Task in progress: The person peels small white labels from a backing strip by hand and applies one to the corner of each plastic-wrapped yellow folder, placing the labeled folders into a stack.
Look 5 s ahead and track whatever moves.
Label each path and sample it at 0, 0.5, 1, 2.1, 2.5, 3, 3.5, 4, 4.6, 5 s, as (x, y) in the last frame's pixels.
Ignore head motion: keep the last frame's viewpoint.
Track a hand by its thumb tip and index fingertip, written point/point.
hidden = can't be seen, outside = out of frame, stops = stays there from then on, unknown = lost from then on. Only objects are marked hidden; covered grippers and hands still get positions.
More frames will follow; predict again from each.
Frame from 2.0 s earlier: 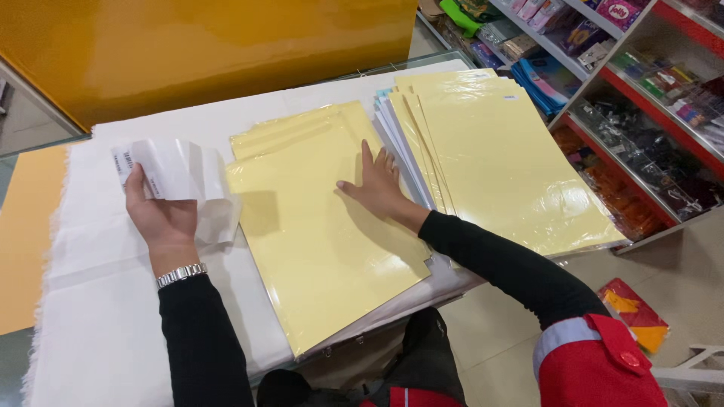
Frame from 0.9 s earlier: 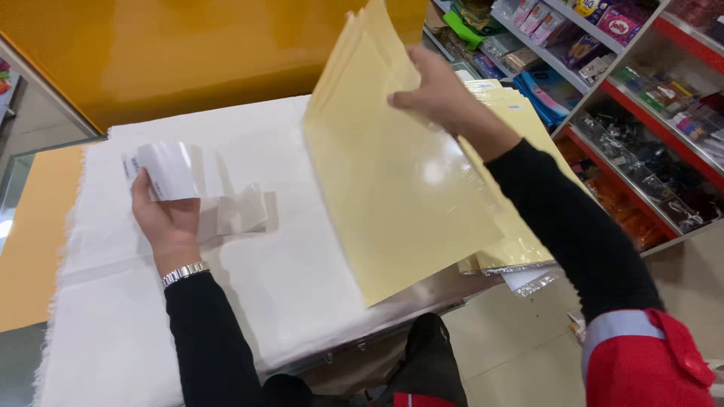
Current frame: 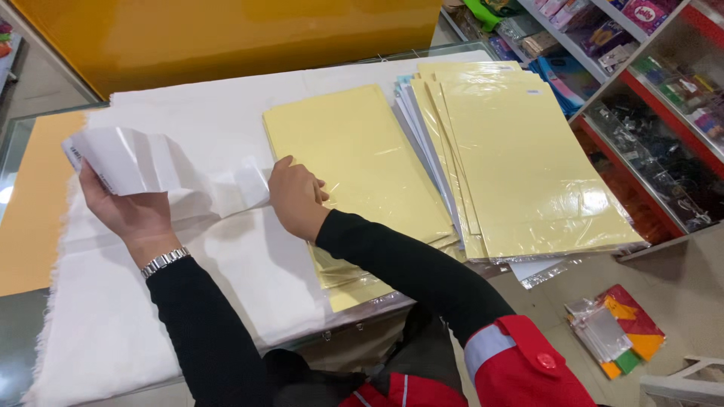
white label backing strip: (147, 167) (268, 155) (285, 147) (295, 148) (320, 167) (330, 180) (331, 179) (330, 179) (309, 169) (248, 118)
plastic-wrapped yellow folder: (356, 175) (356, 175) (356, 175) (356, 175) (356, 175) (356, 175) (356, 175) (360, 189) (349, 182) (369, 65)
small white barcode label: hidden hidden (295, 132) (307, 137) (360, 68) (362, 110) (359, 114) (358, 114) (335, 90) outside
left hand: (90, 158)/(94, 134) (256, 129)/(252, 124) (299, 133)/(294, 130) (292, 136)/(296, 140) (332, 166)/(332, 160) (341, 172)/(333, 168) (340, 169)/(333, 166) (337, 170)/(331, 163) (318, 163)/(312, 159) (235, 126)/(250, 148)
right hand: (301, 204)/(288, 166) (304, 122)/(294, 99) (305, 150)/(299, 138) (310, 151)/(312, 152) (368, 72)/(369, 65) (369, 104)/(368, 102) (362, 109)/(363, 106) (378, 102)/(377, 100) (358, 135)/(362, 112) (425, 16)/outside

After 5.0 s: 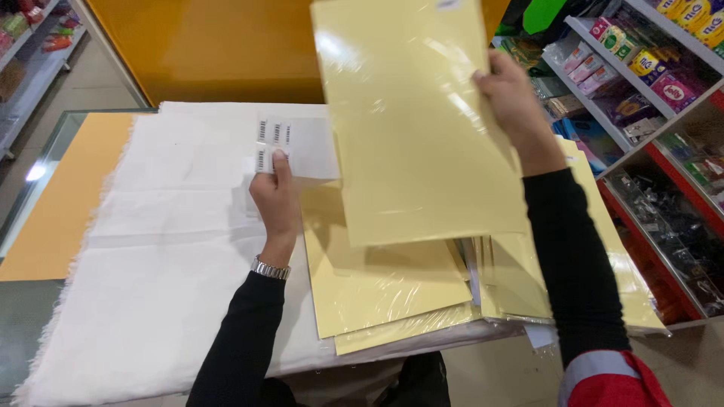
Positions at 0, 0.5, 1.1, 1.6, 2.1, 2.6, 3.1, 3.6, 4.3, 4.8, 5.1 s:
white label backing strip: (292, 149) (322, 167) (333, 185) (341, 192) (338, 191) (336, 197) (348, 203) (346, 202) (345, 203) (340, 201) (326, 188)
plastic-wrapped yellow folder: (416, 119) (538, 205) (550, 203) stops
plastic-wrapped yellow folder: (382, 266) (382, 266) (382, 266) (382, 266) (382, 266) (382, 266) (382, 266) (382, 266) (401, 224) (391, 224) (383, 221)
small white barcode label: (448, 3) (552, 135) (563, 137) stops
small white barcode label: hidden hidden hidden (358, 174) (358, 178) (409, 124) (398, 132) (389, 148) (389, 151) (388, 138) (377, 124)
left hand: (279, 156)/(288, 177) (320, 162)/(325, 160) (343, 179)/(347, 183) (341, 173)/(348, 180) (344, 175)/(348, 183) (338, 181)/(337, 181) (357, 194)/(357, 191) (359, 193)/(358, 190) (358, 193)/(356, 191) (352, 190)/(352, 188) (330, 176)/(331, 174)
right hand: (473, 79)/(469, 63) (578, 174)/(586, 167) (368, 172)/(360, 151) (362, 176)/(361, 167) (362, 180)/(363, 172) (413, 130)/(417, 125) (407, 133)/(408, 131) (396, 143)/(395, 142) (408, 144)/(405, 140) (394, 157)/(398, 144) (401, 163)/(395, 142)

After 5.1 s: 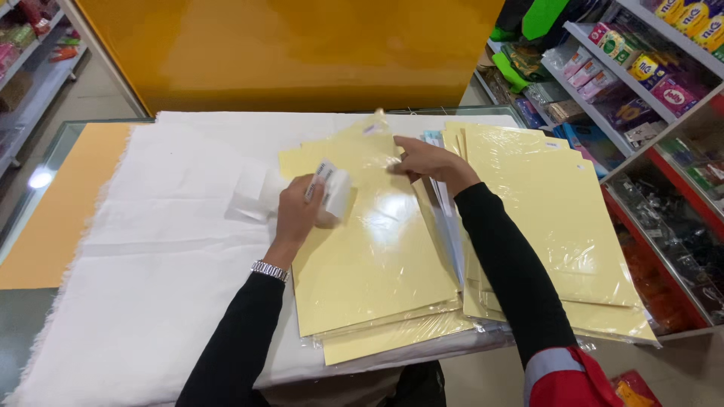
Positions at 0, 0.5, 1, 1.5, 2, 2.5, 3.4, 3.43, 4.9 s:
white label backing strip: (317, 192) (298, 176) (324, 191) (320, 186) (318, 183) (309, 181) (328, 185) stops
plastic-wrapped yellow folder: (368, 226) (532, 139) (531, 211) (547, 218) stops
small white barcode label: (369, 129) (582, 53) (550, 146) (556, 149) stops
small white barcode label: hidden hidden hidden hidden (346, 181) (366, 152) (389, 146) stops
left hand: (321, 180)/(323, 179) (285, 163)/(295, 178) (330, 187)/(333, 187) (330, 181)/(338, 189) (329, 181)/(339, 189) (299, 177)/(308, 186) (328, 185)/(325, 190) (328, 185)/(325, 190) (326, 185)/(325, 203)
right hand: (393, 167)/(388, 147) (584, 105)/(579, 89) (561, 164)/(585, 148) (341, 199)/(338, 187) (345, 193)/(348, 189) (371, 155)/(373, 151) (395, 143)/(395, 143) (395, 142)/(393, 142) (393, 141)/(399, 133)

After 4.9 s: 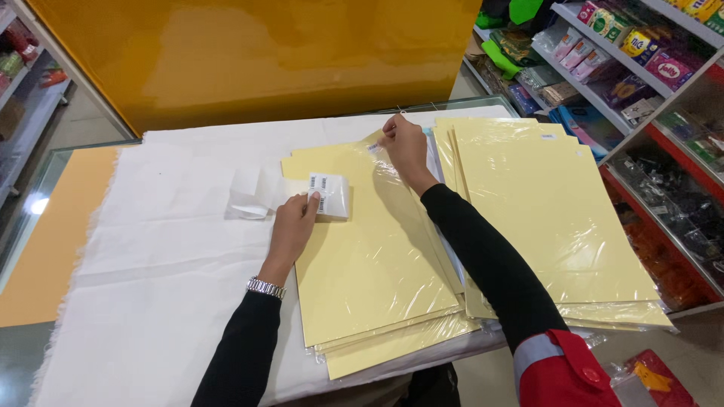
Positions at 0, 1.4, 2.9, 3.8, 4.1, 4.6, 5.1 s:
white label backing strip: (317, 196) (290, 167) (309, 196) (315, 206) (320, 211) (331, 233) (327, 234)
plastic-wrapped yellow folder: (373, 237) (376, 221) (551, 237) stops
small white barcode label: (372, 147) (389, 114) (545, 149) stops
small white barcode label: hidden hidden (332, 191) (331, 205) (346, 156) (396, 141) (379, 158)
left hand: (315, 195)/(316, 213) (264, 171)/(276, 164) (326, 198)/(335, 201) (325, 197)/(328, 204) (335, 205)/(338, 205) (349, 221)/(344, 234) (342, 223)/(340, 233)
right hand: (380, 143)/(386, 134) (400, 135)/(399, 116) (334, 195)/(329, 182) (333, 205)/(333, 196) (355, 158)/(357, 152) (401, 140)/(404, 136) (387, 154)/(386, 152)

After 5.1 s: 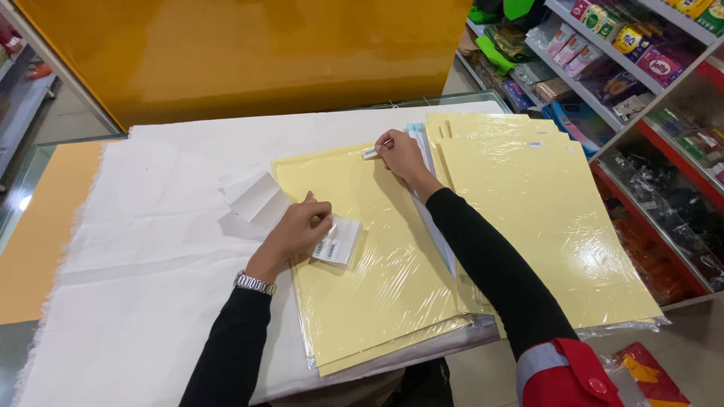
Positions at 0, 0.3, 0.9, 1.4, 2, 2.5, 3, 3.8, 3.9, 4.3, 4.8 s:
white label backing strip: (317, 231) (317, 231) (315, 231) (311, 229) (272, 174) (284, 189) (290, 193) (274, 182) stops
plastic-wrapped yellow folder: (368, 246) (368, 246) (364, 244) (358, 240) (407, 119) (526, 210) (535, 216) stops
small white barcode label: (370, 154) (370, 156) (368, 155) (361, 144) (475, 37) (541, 133) (536, 138) stops
small white barcode label: hidden hidden hidden hidden hidden (313, 210) (325, 222) (312, 218) (312, 217) (314, 216) (321, 196)
left hand: (332, 219)/(330, 230) (332, 220)/(330, 230) (328, 218)/(326, 229) (327, 213)/(323, 226) (249, 169)/(258, 186) (296, 178)/(302, 187) (316, 191)/(321, 198) (314, 196)/(313, 195) (314, 196)/(313, 195) (319, 199)/(316, 196) (294, 186)/(297, 186)
right hand: (378, 150)/(377, 147) (377, 155)/(377, 150) (390, 148)/(389, 142) (370, 152)/(384, 130) (475, 77)/(478, 67) (557, 160)/(576, 144) (357, 199)/(349, 187) (316, 216)/(316, 212) (316, 217)/(315, 212) (316, 216)/(317, 212) (323, 197)/(322, 193)

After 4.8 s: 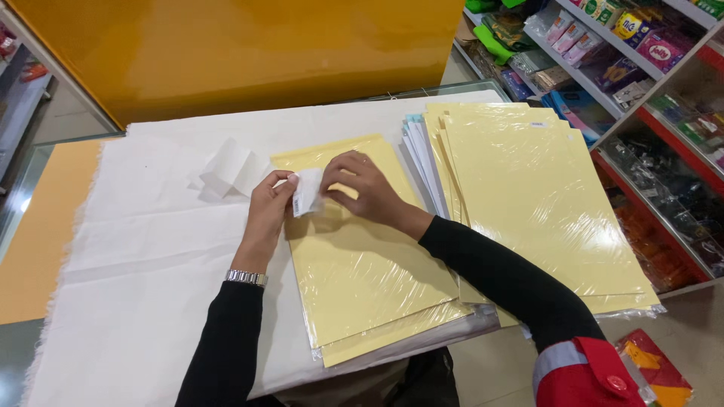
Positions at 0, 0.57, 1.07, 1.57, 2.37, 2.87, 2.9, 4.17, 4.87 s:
white label backing strip: (271, 181) (213, 169) (232, 159) (246, 162) (206, 159) (200, 159) (201, 158) (234, 155) (236, 154)
plastic-wrapped yellow folder: (364, 237) (359, 239) (354, 254) (318, 287) (371, 193) (442, 142) (436, 154) (349, 257) (349, 257)
small white barcode label: (322, 190) (355, 142) (368, 145) (331, 142) (425, 42) hidden hidden (338, 156) (332, 169)
left hand: (295, 180)/(298, 180) (180, 174)/(189, 173) (205, 167)/(212, 162) (213, 173)/(213, 169) (171, 180)/(174, 179) (170, 180)/(175, 179) (170, 180)/(175, 178) (235, 168)/(223, 155) (233, 173)/(218, 161)
right hand: (324, 191)/(323, 186) (356, 188)/(366, 132) (361, 190)/(379, 149) (322, 223)/(332, 151) (405, 124)/(428, 59) (426, 25)/(435, 14) (399, 47)/(406, 28) (349, 154)/(349, 154) (339, 163)/(339, 161)

